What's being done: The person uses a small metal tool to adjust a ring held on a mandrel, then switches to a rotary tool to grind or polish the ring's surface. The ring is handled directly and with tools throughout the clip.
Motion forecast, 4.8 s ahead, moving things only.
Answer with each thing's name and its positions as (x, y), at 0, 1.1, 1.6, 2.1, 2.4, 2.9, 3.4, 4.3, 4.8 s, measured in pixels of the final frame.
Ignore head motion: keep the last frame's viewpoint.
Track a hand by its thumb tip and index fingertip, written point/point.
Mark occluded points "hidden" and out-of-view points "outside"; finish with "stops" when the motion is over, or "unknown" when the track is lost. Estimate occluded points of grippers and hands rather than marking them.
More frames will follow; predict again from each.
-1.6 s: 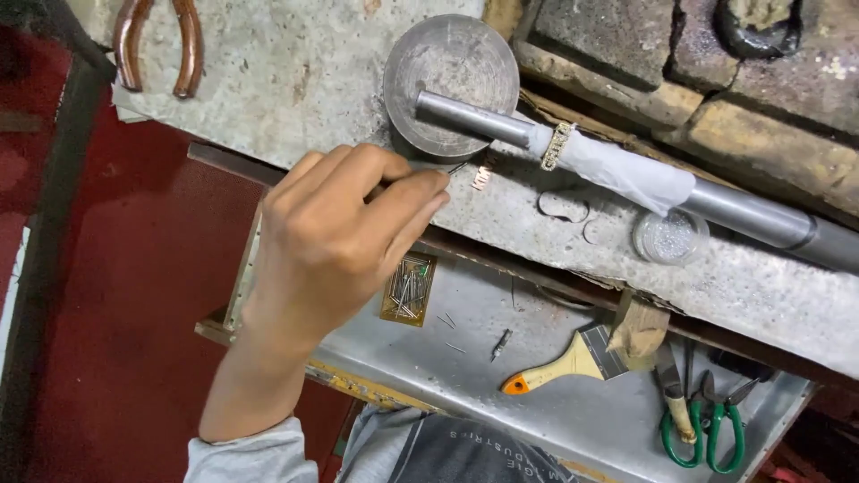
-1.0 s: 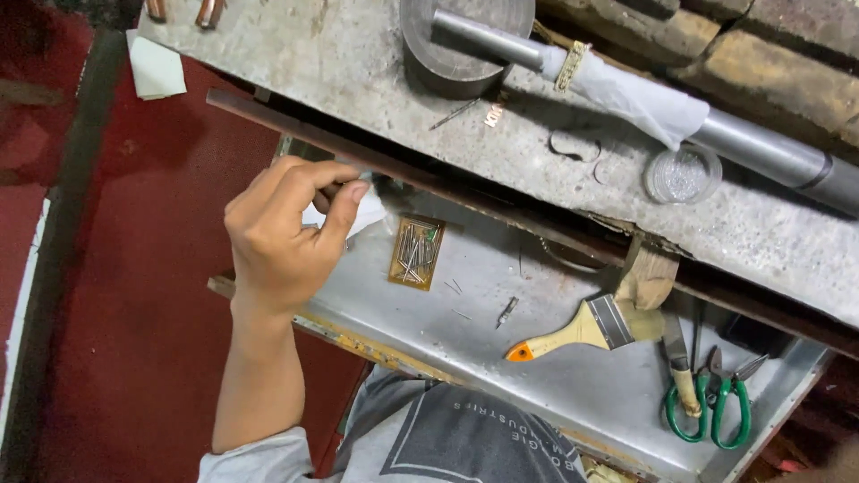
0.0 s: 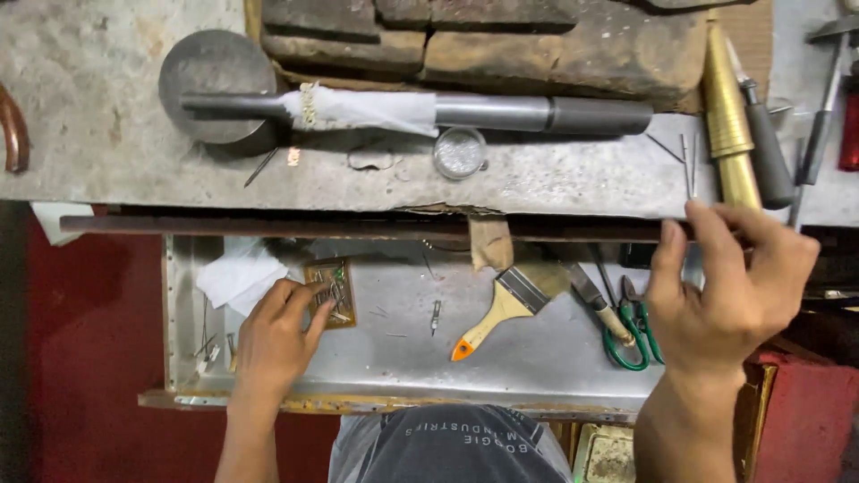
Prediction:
thin steel bur: (694, 168) hidden (732, 210) (703, 227) (573, 246) (490, 322) (493, 331) (469, 332) (484, 339)
thin steel bur: (685, 161) hidden (728, 205) (700, 222) (568, 243) (498, 324) (501, 337) (499, 332) hidden
thin steel bur: (664, 148) (664, 148) (646, 179) (487, 178) (395, 177) (247, 177) stops
left hand: (332, 309)/(320, 287) (654, 253)/(701, 203) (635, 220)/(615, 260) (254, 223)/(253, 211) (242, 205)/(239, 195) (479, 323)/(482, 312) (486, 328)/(493, 320) (480, 342)/(483, 326) (476, 341)/(486, 322)
right hand: (675, 217)/(689, 208) (703, 198)/(702, 211) (748, 238)/(748, 238) (721, 262)/(728, 264) (610, 257)/(613, 263) (483, 326)/(496, 317) (491, 351)/(503, 330) (526, 343)/(533, 329) (485, 336)/(480, 323)

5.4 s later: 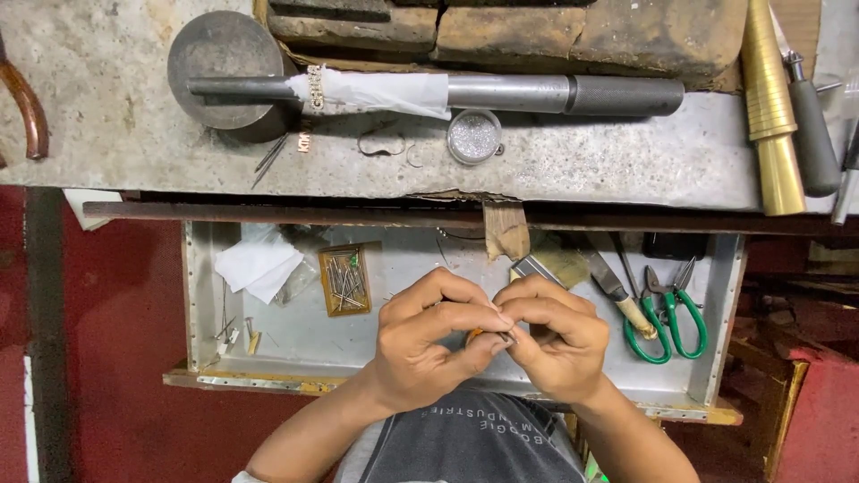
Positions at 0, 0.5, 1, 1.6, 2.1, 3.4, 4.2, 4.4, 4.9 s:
steel ring mandrel with white wrap: (443, 91) (443, 91) (443, 91) (443, 91) (424, 104) (390, 92) (409, 89) stops
thin steel bur: (502, 335) (227, 201) (182, 167) hidden hidden hidden (243, 167) (219, 175) (273, 103)
thin steel bur: hidden (545, 290) (432, 268) (416, 77) (356, 12) (367, 14) (250, 188) (234, 157) (208, 153)
left hand: (502, 333)/(506, 317) (250, 217)/(228, 200) (338, 260)/(335, 240) (299, 142)/(254, 71) (317, 93)/(283, 57) (257, 83)/(279, 52) (222, 189)/(220, 174) (191, 186)/(202, 180) (297, 247)/(284, 239)
right hand: (502, 329)/(495, 317) (552, 285)/(564, 284) (477, 266)/(481, 260) (456, 83)/(460, 79) outside (381, 0)/outside (291, 228)/(274, 215) (255, 213)/(249, 193) (252, 251)/(255, 231)

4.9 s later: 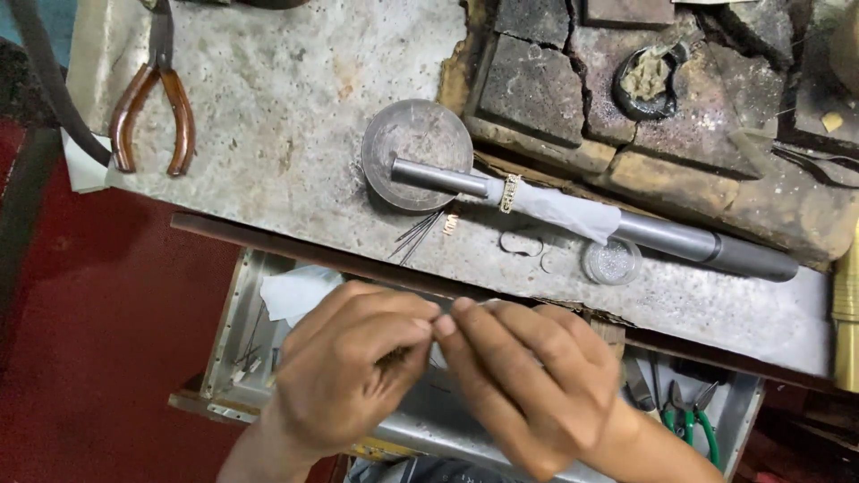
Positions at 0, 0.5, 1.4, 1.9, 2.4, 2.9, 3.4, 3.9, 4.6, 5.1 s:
steel ring mandrel with white wrap: (597, 221) (592, 214) (577, 208) (575, 206) (573, 207) (572, 206) (573, 208) (572, 210) (602, 220) (602, 220)
thin steel bur: (460, 195) (599, 141) (564, 138) (564, 136) (558, 133) (557, 131) (558, 132) (556, 134) hidden hidden
left hand: (442, 333)/(435, 325) (516, 226)/(502, 149) (521, 196)/(514, 158) (522, 192)/(512, 158) (523, 192)/(513, 158) (519, 189)/(512, 158) (518, 191)/(512, 159) (519, 191)/(512, 160) (548, 354)/(542, 297) (492, 390)/(499, 385)
right hand: (449, 353)/(442, 326) (596, 132)/(623, 103) (578, 116)/(597, 99) (580, 121)/(600, 97) (573, 116)/(588, 89) (568, 118)/(586, 86) (571, 115)/(591, 86) (568, 122)/(589, 92) (672, 349)/(688, 336) (669, 384)/(676, 384)

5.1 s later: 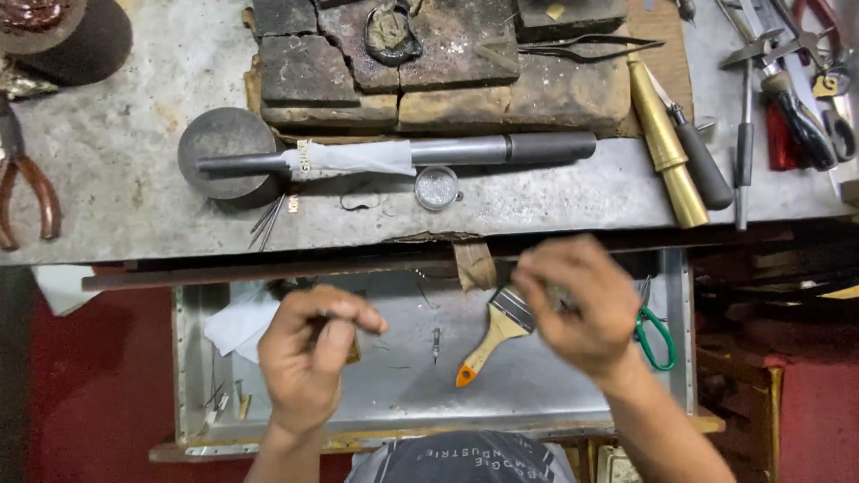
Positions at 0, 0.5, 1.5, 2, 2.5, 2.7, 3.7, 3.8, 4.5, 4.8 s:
steel ring mandrel with white wrap: (403, 156) (387, 147) (407, 151) stops
rotary tool handpiece with black cable: hidden hidden hidden hidden hidden (689, 380) (387, 417) (347, 409) (473, 358) (465, 326)
black-handled chuck key: (702, 164) (702, 164) (702, 164) (702, 164) (702, 164) (702, 164) (702, 164) (702, 164) (694, 140) (790, 112)
small pink grinding bit: hidden hidden hidden hidden hidden hidden (301, 434) (260, 411) (429, 349) (422, 305)
thin steel bur: hidden hidden (371, 331) (393, 358) (393, 384) (396, 389) (448, 442) (427, 424) (528, 384) (536, 387)
left hand: (346, 318)/(351, 312) (332, 281)/(338, 264) (366, 341)/(373, 330) (390, 360)/(392, 349) (384, 379)/(386, 369) (383, 386)/(385, 376) (442, 447)/(436, 446) (406, 443)/(402, 431) (532, 398)/(539, 391) (531, 390)/(535, 384)
right hand: (515, 269)/(519, 267) (463, 151)/(469, 116) (703, 295)/(695, 312) (782, 290)/(777, 297) (671, 355)/(664, 350) (714, 371)/(706, 373) (502, 388)/(489, 370) (559, 344)/(548, 334) (701, 158)/(714, 138) (806, 141)/(793, 118)

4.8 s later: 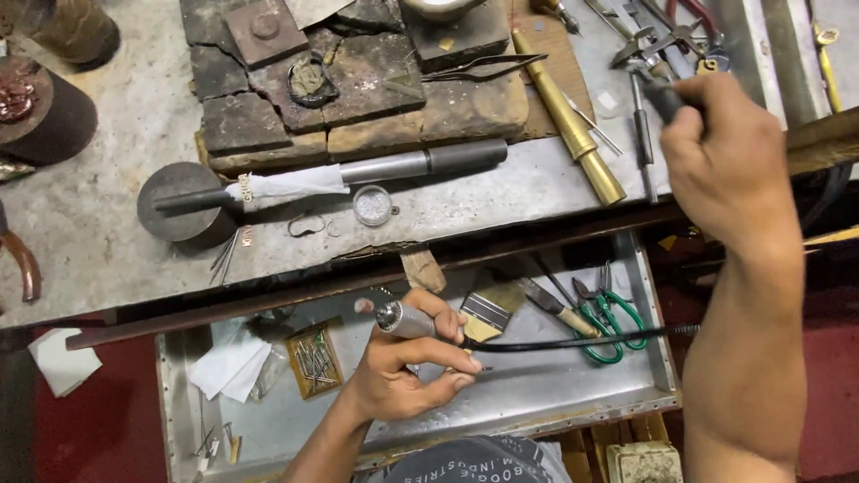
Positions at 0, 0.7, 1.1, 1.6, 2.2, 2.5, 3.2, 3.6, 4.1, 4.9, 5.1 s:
rotary tool handpiece with black cable: (407, 322) (465, 354) (558, 374) (553, 367) (564, 372) (523, 333) (476, 347) (481, 354) (477, 350) (491, 361) (498, 369)
black-handled chuck key: (664, 99) (575, 346) (661, 396) (661, 395) (648, 393) (610, 363) (568, 364) (557, 364) (542, 351) (518, 345) (516, 344)
small pink grinding bit: (365, 307) (469, 318) (594, 355) (578, 346) (583, 354) (529, 320) (473, 324) (483, 339) (479, 330) (469, 347) (434, 364)
thin steel bur: (476, 369) hidden hidden hidden hidden hidden (537, 412) (536, 405) (537, 397) hidden hidden
left hand: (473, 373)/(474, 365) (422, 443)/(449, 438) (474, 448)/(502, 460) (498, 459)/(525, 457) (523, 465)/(552, 463) (577, 381)/(587, 379) (522, 416)/(529, 407) (524, 417)/(535, 410) (525, 405)/(534, 399) (502, 384)/(506, 375) (476, 353)/(480, 349)
right hand: (678, 121)/(669, 104) (580, 357)/(582, 322) (704, 421)/(693, 365) (684, 408)/(681, 360) (678, 421)/(679, 370) (655, 396)/(612, 331) (576, 386)/(575, 334) (561, 393)/(555, 339) (551, 348)/(543, 311) (548, 349)/(541, 345) (532, 353)/(536, 340)

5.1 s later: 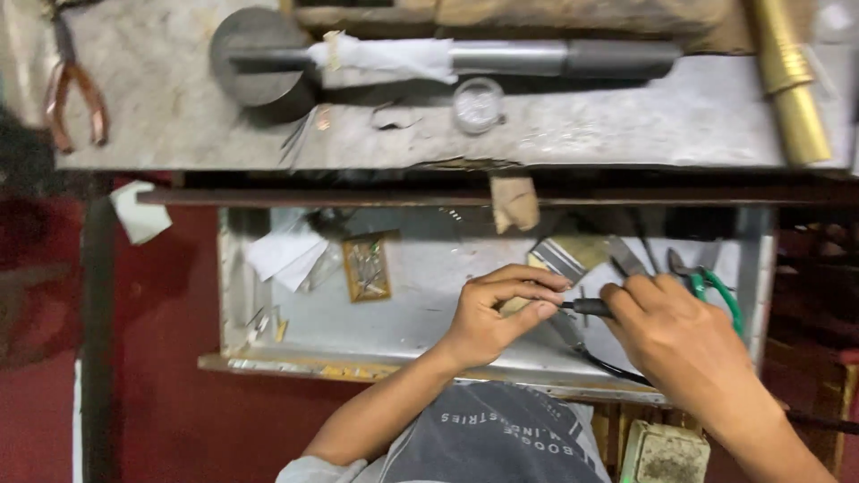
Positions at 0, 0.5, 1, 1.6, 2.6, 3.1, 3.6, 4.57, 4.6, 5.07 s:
rotary tool handpiece with black cable: (564, 329) (559, 336) (533, 320) (531, 325) (528, 306) (539, 308) (575, 314) (575, 336) (583, 336) (612, 338)
black-handled chuck key: (591, 307) (592, 322) (579, 316) (576, 323) (585, 379) (599, 377) (617, 374) (675, 374) (668, 368) (673, 348)
small pink grinding bit: (492, 307) (395, 328) (310, 346) stops
thin steel bur: hidden hidden (515, 308) (514, 318) (441, 420) (361, 379) hidden hidden hidden hidden
left hand: (553, 309)/(559, 306) (351, 326)/(352, 315) (509, 309)/(513, 296) (503, 319)/(511, 307) (460, 409)/(498, 385) (393, 376)/(449, 367) (509, 351)/(535, 329) (567, 399)/(580, 350) (575, 399)/(586, 351) (587, 370)/(612, 332)
right hand: (608, 321)/(617, 309) (610, 331)/(615, 317) (601, 312)/(599, 304) (603, 314)/(596, 308) (626, 438)/(613, 389) unknown

